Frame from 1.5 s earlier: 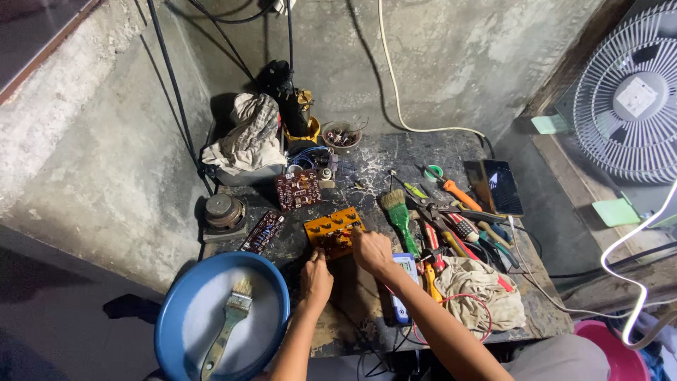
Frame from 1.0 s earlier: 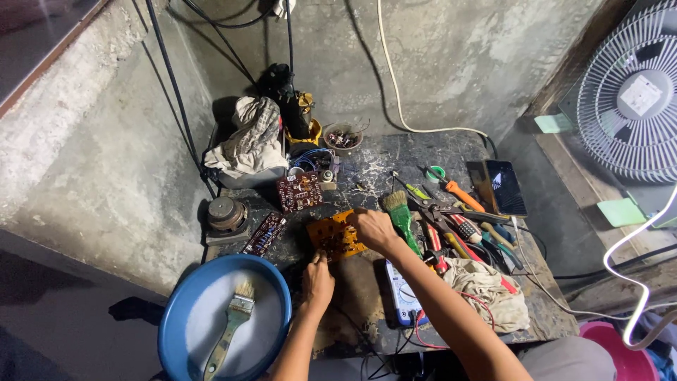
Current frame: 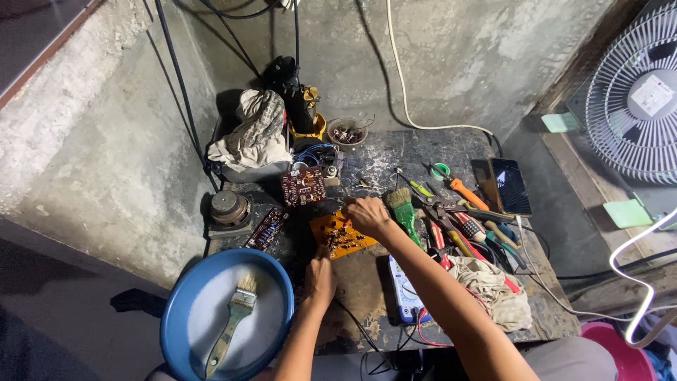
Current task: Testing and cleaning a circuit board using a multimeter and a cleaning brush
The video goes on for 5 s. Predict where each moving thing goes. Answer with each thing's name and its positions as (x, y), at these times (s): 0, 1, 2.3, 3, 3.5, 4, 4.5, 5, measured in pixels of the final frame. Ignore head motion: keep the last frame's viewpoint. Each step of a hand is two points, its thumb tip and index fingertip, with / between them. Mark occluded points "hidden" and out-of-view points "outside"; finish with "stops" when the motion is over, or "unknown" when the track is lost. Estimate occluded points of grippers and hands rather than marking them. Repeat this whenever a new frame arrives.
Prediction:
red multimeter probe: (343, 223) (343, 225) hidden (349, 229) (355, 227) (356, 249) (352, 263) (349, 265)
left hand: (334, 265)/(332, 265) (331, 250)/(321, 244) (333, 254)/(329, 246) (335, 255)/(339, 241) (333, 257)/(338, 244) (326, 269)/(325, 244) (332, 284)/(337, 264) (331, 285)/(336, 265)
right hand: (354, 213)/(357, 219) (352, 216)/(357, 223) (360, 226)/(364, 228) (358, 227)/(354, 226) (356, 225)/(356, 222) (362, 259)/(360, 256) (359, 273)/(366, 278) (354, 274)/(361, 279)

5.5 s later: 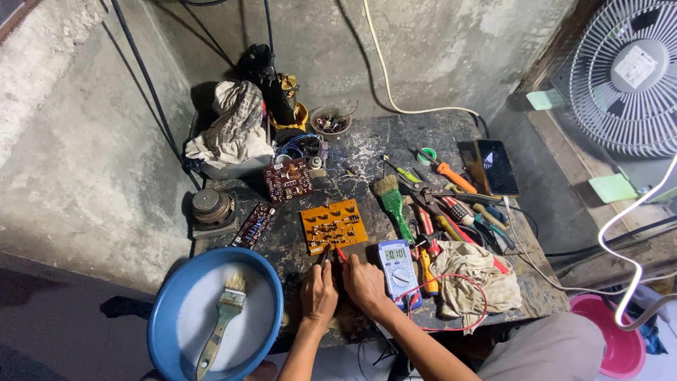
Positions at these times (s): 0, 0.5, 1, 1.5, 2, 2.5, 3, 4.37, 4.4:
red multimeter probe: (341, 255) (343, 256) (346, 255) (347, 253) (346, 253) (345, 256) (339, 242) (363, 230) (363, 230)
black multimeter probe: (325, 255) (324, 255) (325, 254) (325, 253) (326, 254) (322, 249) (318, 242) stops
left hand: (325, 275)/(327, 261) (329, 274)/(328, 261) (328, 273)/(328, 262) (328, 273)/(329, 261) (328, 273)/(329, 261) (326, 271)/(322, 256) (319, 274)/(318, 248) stops
right hand: (346, 264)/(354, 267) (347, 267)/(356, 270) (350, 266)/(358, 270) (350, 264)/(357, 267) (350, 266)/(357, 269) (350, 266)/(357, 268) (345, 247)/(350, 253) (373, 228)/(371, 228) (375, 228)/(370, 228)

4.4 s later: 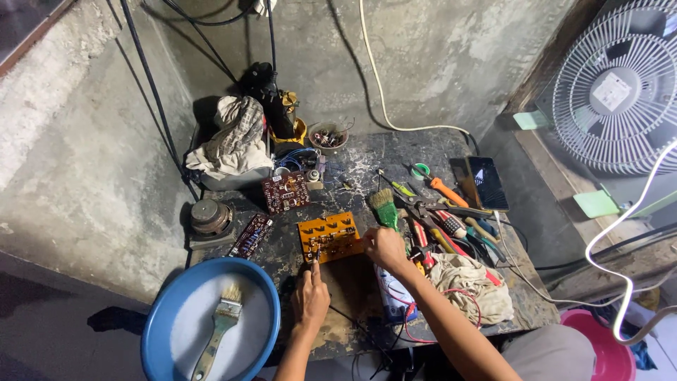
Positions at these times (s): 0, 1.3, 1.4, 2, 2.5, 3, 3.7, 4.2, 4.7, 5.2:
red multimeter probe: (359, 242) (350, 257) (350, 257) (349, 255) (348, 253) (349, 251) (347, 255) (344, 256) (340, 255) (341, 261)
right hand: (370, 240)/(366, 241) (356, 265)/(361, 270) (355, 266)/(360, 271) (353, 262)/(360, 263) (353, 253)/(357, 257) (358, 250)/(358, 253) (354, 263)/(357, 264) (349, 267)/(355, 271) (342, 264)/(348, 267) (349, 274)/(353, 273)

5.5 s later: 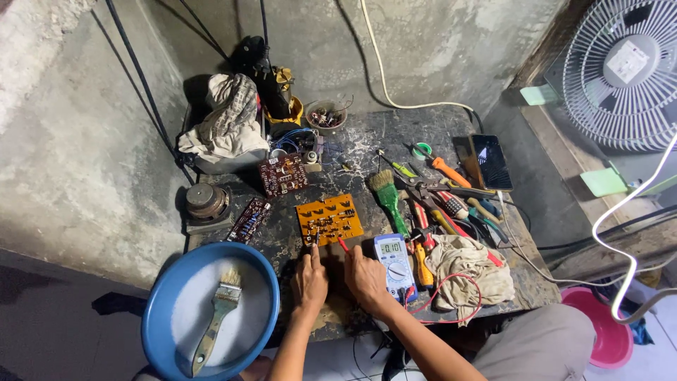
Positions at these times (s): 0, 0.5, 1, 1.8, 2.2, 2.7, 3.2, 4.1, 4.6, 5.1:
red multimeter probe: (343, 244) (343, 234) (339, 239) (347, 228) (351, 233) (349, 233) (352, 240) (335, 235) (339, 232) (344, 223)
left hand: (320, 266)/(314, 244) (318, 268)/(314, 244) (318, 269)/(315, 245) (319, 266)/(315, 245) (320, 265)/(315, 244) (320, 266)/(315, 245) (320, 267)/(314, 245) (316, 271)/(314, 246) (317, 251)/(315, 236) (300, 244)/(303, 235)
right hand: (346, 258)/(354, 259) (346, 249)/(353, 249) (339, 251)/(347, 251) (349, 239)/(356, 240) (350, 242)/(358, 242) (350, 244)/(357, 243) (354, 254)/(361, 253) (341, 239)/(347, 239) (341, 243)/(345, 239) (354, 223)/(351, 218)

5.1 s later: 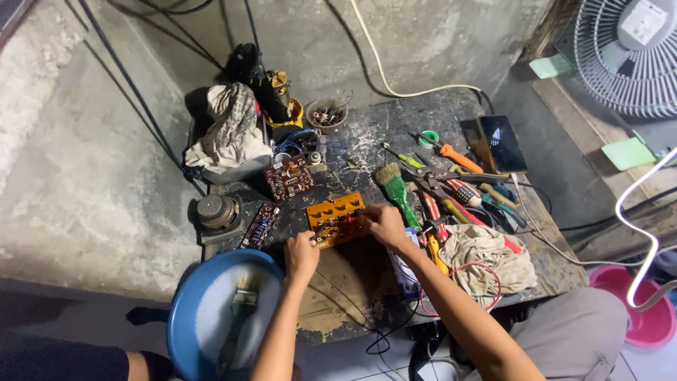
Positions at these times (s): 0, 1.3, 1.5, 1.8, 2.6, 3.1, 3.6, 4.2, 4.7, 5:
blue and white digital multimeter: (406, 267) (406, 267) (406, 267) (406, 267) (406, 267) (406, 267) (406, 267) (406, 267) (404, 253) (404, 250)
red multimeter probe: (352, 220) (345, 228) (353, 225) (353, 225) (363, 223) (353, 221) (342, 223) (329, 280) (386, 231) (386, 230)
black multimeter probe: (319, 232) (317, 228) (317, 227) (318, 230) (335, 221) (351, 231) (325, 205) (371, 224) (391, 233) (391, 232)
green-handled paintbrush: (396, 189) (396, 189) (396, 189) (394, 188) (407, 174) (397, 181) stops
left hand: (311, 244)/(314, 234) (307, 238)/(311, 232) (308, 238)/(312, 233) (313, 240)/(315, 233) (362, 237)/(361, 232) (350, 234)/(352, 230) (336, 235)/(340, 232) (342, 289)/(337, 292) (391, 240)/(387, 227) (392, 240)/(388, 227)
right hand: (362, 219)/(359, 214) (355, 230)/(355, 225) (390, 212)/(394, 205) (404, 212)/(415, 207) (427, 200)/(427, 203) (395, 211)/(405, 193) (424, 268)/(420, 268) (403, 258)/(410, 261) stops

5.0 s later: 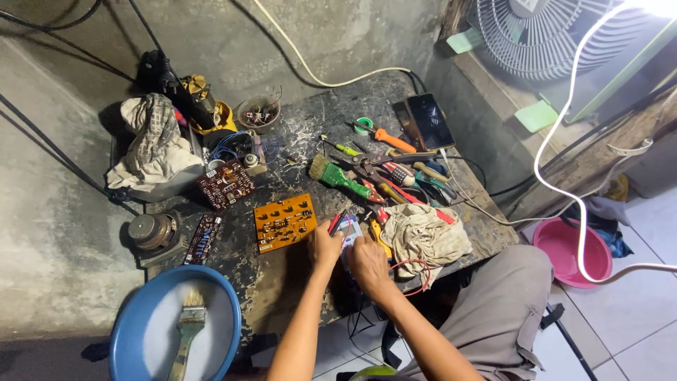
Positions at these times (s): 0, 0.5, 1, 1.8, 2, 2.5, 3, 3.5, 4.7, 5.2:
blue and white digital multimeter: (351, 240) (351, 244) (352, 245) (353, 251) (353, 251) (346, 242) (345, 247) (347, 251) (345, 150) (344, 147)
red multimeter probe: (334, 223) (333, 222) (332, 222) (23, 363) (242, 269) (311, 259) (304, 270) (307, 274) (316, 152) hidden
left hand: (341, 232)/(336, 220) (341, 233)/(336, 221) (343, 235)/(339, 225) (60, 348)/(76, 364) (259, 273)/(266, 283) (350, 250)/(347, 251) (323, 246)/(332, 246) (339, 259)/(342, 248) (338, 285)/(335, 272) unknown
right hand: (350, 248)/(358, 251) (351, 256)/(360, 254) (357, 256)/(358, 253) (377, 325)/(384, 327) (400, 249)/(396, 260) (355, 249)/(356, 232) (340, 258)/(361, 232) (353, 257)/(356, 230) (354, 143)/(361, 138) (320, 130)/(323, 130)

